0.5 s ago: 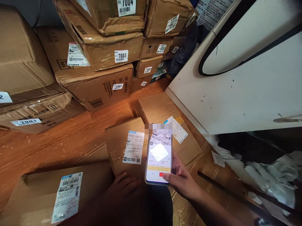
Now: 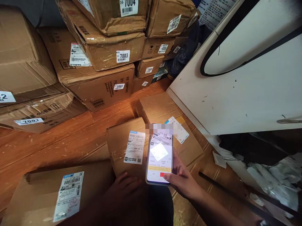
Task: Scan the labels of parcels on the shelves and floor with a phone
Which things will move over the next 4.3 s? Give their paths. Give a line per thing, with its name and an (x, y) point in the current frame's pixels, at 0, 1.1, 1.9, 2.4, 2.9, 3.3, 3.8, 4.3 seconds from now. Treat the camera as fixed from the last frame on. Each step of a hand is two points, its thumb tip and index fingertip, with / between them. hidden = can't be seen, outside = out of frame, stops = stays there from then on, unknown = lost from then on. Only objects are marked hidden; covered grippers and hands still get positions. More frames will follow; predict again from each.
right hand: (163, 175)/(160, 148) (164, 174)/(160, 147) (162, 174)/(159, 149) (162, 173)/(159, 149) (161, 173)/(159, 150) (160, 173)/(158, 150) (161, 170)/(158, 148) (162, 168)/(159, 149)

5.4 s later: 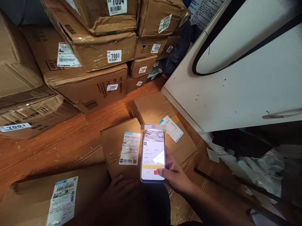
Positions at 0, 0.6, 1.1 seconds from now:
left hand: (134, 198)/(139, 189) (134, 198)/(139, 190) (124, 192)/(127, 184)
right hand: (155, 171)/(153, 144) (152, 177)/(152, 149) (167, 160)/(156, 145)

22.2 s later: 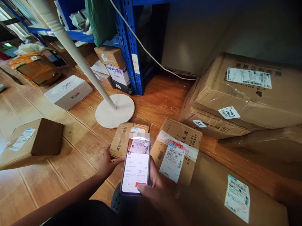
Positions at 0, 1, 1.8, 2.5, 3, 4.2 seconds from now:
smartphone with lit screen: (136, 166) (171, 161) stops
right hand: (137, 189)/(138, 152) (173, 178)/(174, 149) (173, 178)/(172, 149) (174, 178)/(173, 149) (173, 179)/(172, 150) (172, 182)/(171, 151)

